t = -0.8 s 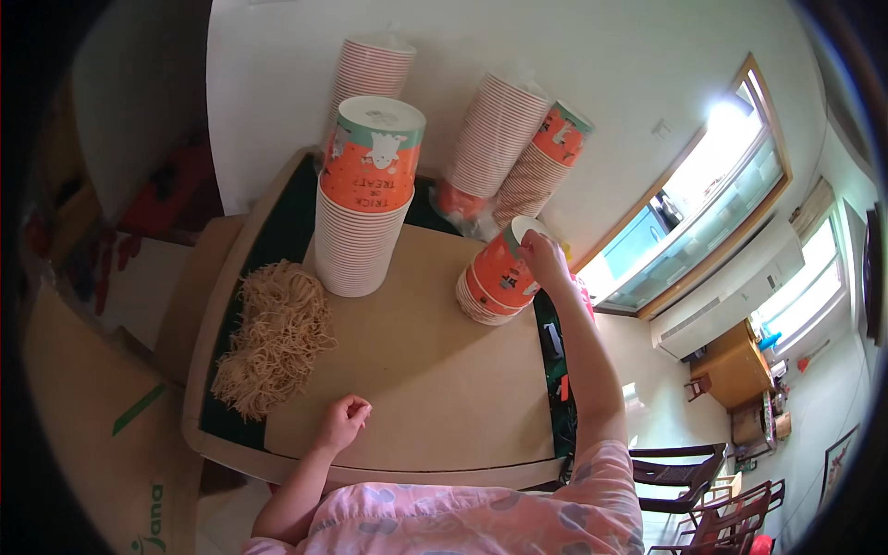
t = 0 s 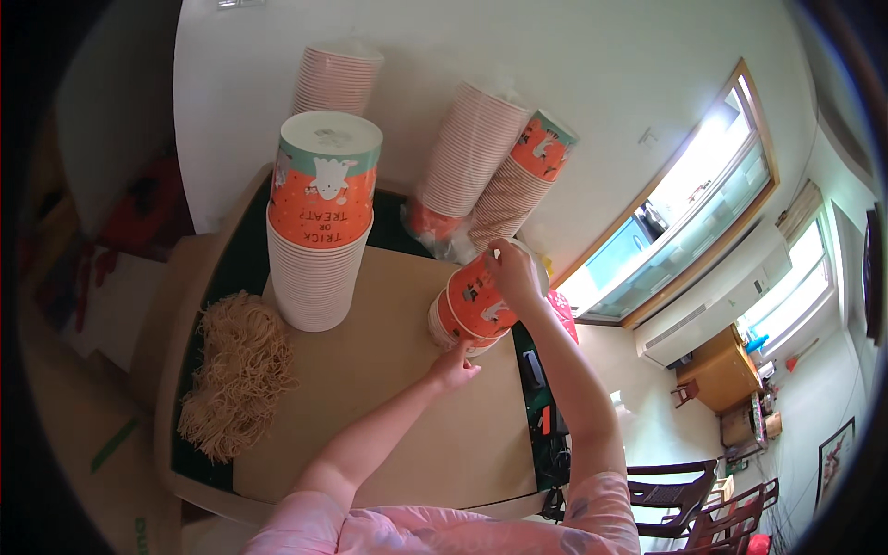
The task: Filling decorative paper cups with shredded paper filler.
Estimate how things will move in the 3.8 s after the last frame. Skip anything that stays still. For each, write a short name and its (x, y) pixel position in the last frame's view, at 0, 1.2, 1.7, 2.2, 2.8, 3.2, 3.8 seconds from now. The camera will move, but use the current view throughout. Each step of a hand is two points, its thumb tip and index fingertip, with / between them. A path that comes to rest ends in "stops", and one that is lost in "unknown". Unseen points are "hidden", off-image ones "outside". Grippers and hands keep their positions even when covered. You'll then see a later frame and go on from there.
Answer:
left hand: (476, 371)/(471, 350) (333, 482)/(334, 478) (339, 482)/(340, 480) (312, 417)/(313, 411) (274, 212)/(272, 216) (276, 209)/(275, 215) (278, 197)/(276, 201)
right hand: (488, 256)/(493, 245) outside unknown

